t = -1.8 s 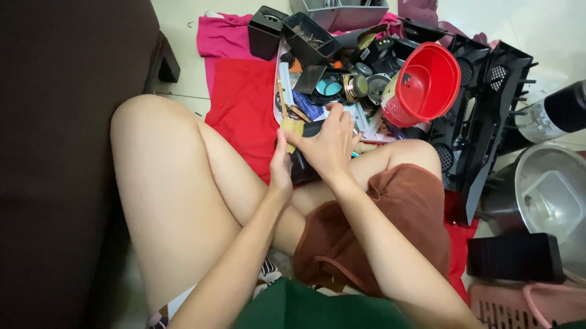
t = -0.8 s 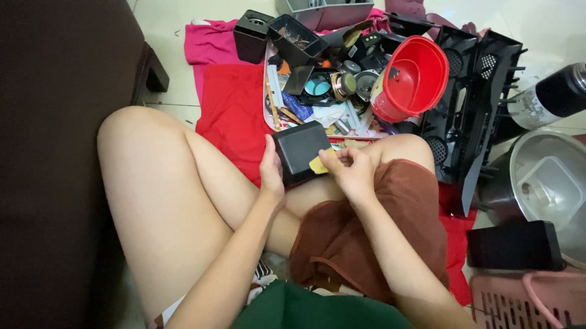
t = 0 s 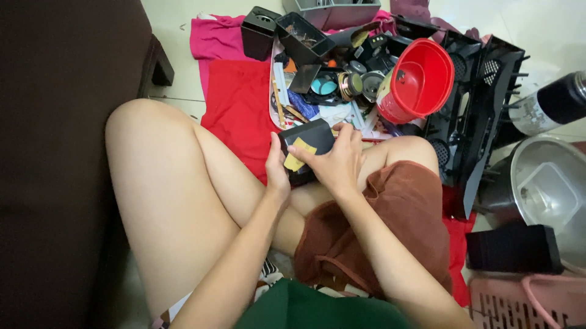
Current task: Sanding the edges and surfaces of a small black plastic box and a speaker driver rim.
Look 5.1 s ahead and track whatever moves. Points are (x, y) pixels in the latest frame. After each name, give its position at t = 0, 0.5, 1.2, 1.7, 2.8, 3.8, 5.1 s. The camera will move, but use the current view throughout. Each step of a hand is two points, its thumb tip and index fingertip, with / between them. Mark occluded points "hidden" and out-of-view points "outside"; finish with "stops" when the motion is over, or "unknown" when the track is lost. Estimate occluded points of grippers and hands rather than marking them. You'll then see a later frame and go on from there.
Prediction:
piece of yellow sandpaper: (299, 154) (298, 137) (333, 153) (314, 154) (348, 142) (347, 147) (322, 170)
left hand: (269, 131)/(301, 134) (269, 127)/(296, 126) (275, 130)/(298, 137) (274, 133)/(284, 152) (279, 139)/(289, 156) stops
right hand: (291, 151)/(336, 128) (294, 132)/(332, 116) (331, 144)/(344, 150) (325, 154)/(320, 146) (359, 144)/(358, 141) (356, 138)/(354, 143) (334, 164)/(323, 166)

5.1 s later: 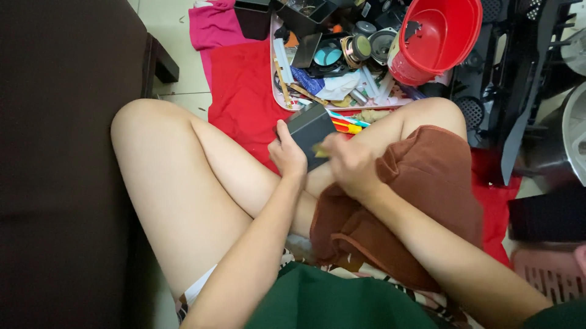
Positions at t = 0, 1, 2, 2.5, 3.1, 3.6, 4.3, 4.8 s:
small black plastic box: (311, 135) (316, 137) (314, 137) (312, 136) (321, 143) (303, 139) (276, 129) (274, 127)
piece of yellow sandpaper: (322, 150) (356, 112) (335, 125) (323, 137) (367, 120) (361, 119) (352, 108) (352, 110)
left hand: (280, 120)/(296, 135) (283, 121)/(298, 134) (282, 121)/(298, 135) (282, 120)/(298, 135) (306, 110)/(301, 101) (282, 111)/(285, 100) (257, 120)/(262, 108) (265, 117)/(259, 106)
right hand: (334, 143)/(323, 145) (361, 107)/(364, 107) (336, 120)/(341, 117) (319, 129)/(328, 125) (370, 112)/(374, 113) (364, 112)/(368, 112) (364, 117)/(359, 104) (365, 97)/(355, 85)

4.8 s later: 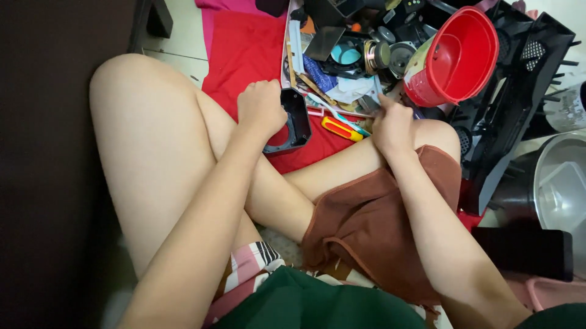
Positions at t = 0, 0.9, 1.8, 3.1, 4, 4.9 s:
small black plastic box: (286, 122) (292, 124) (291, 120) (294, 123) (336, 134) (336, 134)
piece of yellow sandpaper: (370, 122) (370, 117) (370, 110) (370, 110) hidden (371, 122)
speaker driver with orange cone: (376, 56) (376, 56) (381, 65) (382, 98) (311, 133) (296, 148)
red plastic tub with label: (451, 58) (451, 58) (450, 64) (465, 79) stops
left hand: (278, 110)/(274, 95) (277, 109)/(273, 95) (274, 113)/(269, 98) (275, 116)/(271, 103) (323, 105)/(328, 109) (313, 128)/(303, 132)
right hand: (384, 111)/(376, 97) (358, 123)/(364, 120) (395, 70)/(403, 38) (392, 93)/(399, 77) (394, 110)/(393, 113) (374, 127)/(380, 122)

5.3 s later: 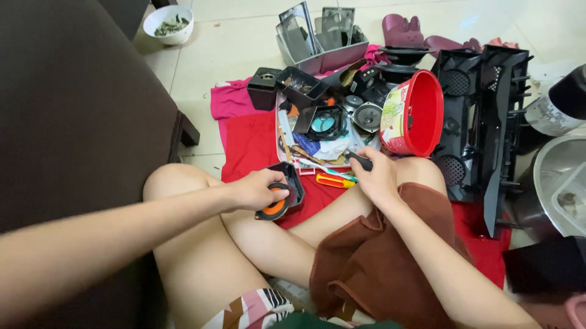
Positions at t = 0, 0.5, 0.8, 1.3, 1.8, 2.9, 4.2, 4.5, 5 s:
piece of yellow sandpaper: (360, 161) (345, 146) (349, 141) (293, 159) (295, 156) (313, 159) (290, 170) (288, 171) (299, 166)
speaker driver with orange cone: (274, 202) (212, 161) (226, 149) (266, 172) (259, 167) (228, 155) (270, 163) stops
left hand: (288, 194)/(287, 195) (230, 160)/(226, 162) (242, 146)/(238, 150) (275, 169)/(283, 162) (266, 179)/(275, 164) (229, 163)/(234, 143) (268, 161)/(265, 157) (264, 151)/(266, 157) (267, 153)/(270, 159)
right hand: (351, 161)/(352, 158) (332, 146)/(336, 139) (335, 140)/(335, 132) (286, 157)/(286, 133) (289, 153)/(292, 145) (307, 158)/(311, 151) (282, 168)/(293, 161) (284, 170)/(291, 163) (291, 164)/(295, 159)

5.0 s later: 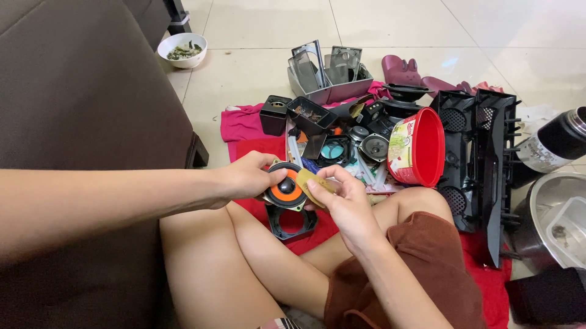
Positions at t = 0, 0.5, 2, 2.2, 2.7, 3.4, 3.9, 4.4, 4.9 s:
speaker driver with orange cone: (287, 186) (286, 186) (293, 181) (295, 193) (292, 195) (292, 198) (307, 191) (301, 191) (299, 200)
left hand: (283, 172)/(285, 178) (283, 173)/(284, 178) (285, 182)/(282, 186) (287, 189)/(286, 192) (283, 188)/(283, 192) (282, 191)/(283, 198) (292, 192)/(285, 190) (287, 194)/(282, 197) (283, 197)/(280, 201)
right hand: (310, 183)/(313, 179) (312, 182)/(314, 179) (311, 183)/(320, 180) (315, 180)/(324, 174) (306, 188)/(310, 183) (313, 180)/(319, 173) (317, 180)/(322, 176) stops

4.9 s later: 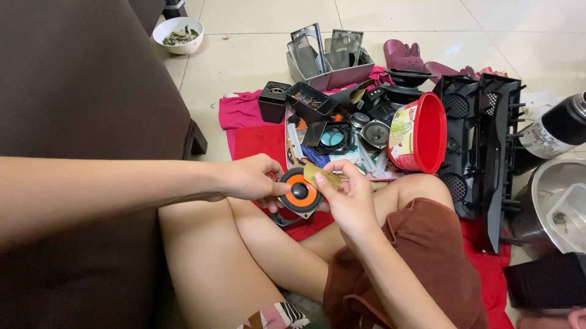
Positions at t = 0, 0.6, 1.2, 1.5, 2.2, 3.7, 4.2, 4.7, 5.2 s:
piece of yellow sandpaper: (320, 176) (320, 178) (319, 179) (319, 179) (324, 177) (313, 171) (315, 171) (312, 172) (291, 178)
speaker driver with orange cone: (299, 191) (298, 190) (298, 189) (298, 192) (304, 186) (291, 177) (293, 177) (289, 178) (268, 186)
left hand: (283, 188)/(280, 192) (282, 187)/(280, 191) (281, 186)/(281, 190) (280, 187)/(280, 191) (237, 196)/(231, 202) (247, 168)/(245, 170) (264, 169)/(255, 175) (238, 175)/(232, 181) (263, 178)/(259, 184)
right hand: (320, 173)/(324, 168) (318, 174)/(322, 169) (319, 174)/(322, 170) (318, 173)/(321, 168) (322, 171)/(326, 167) (314, 165)/(319, 161) (315, 166)/(319, 162) (310, 167)/(315, 162) (291, 176)/(297, 170)

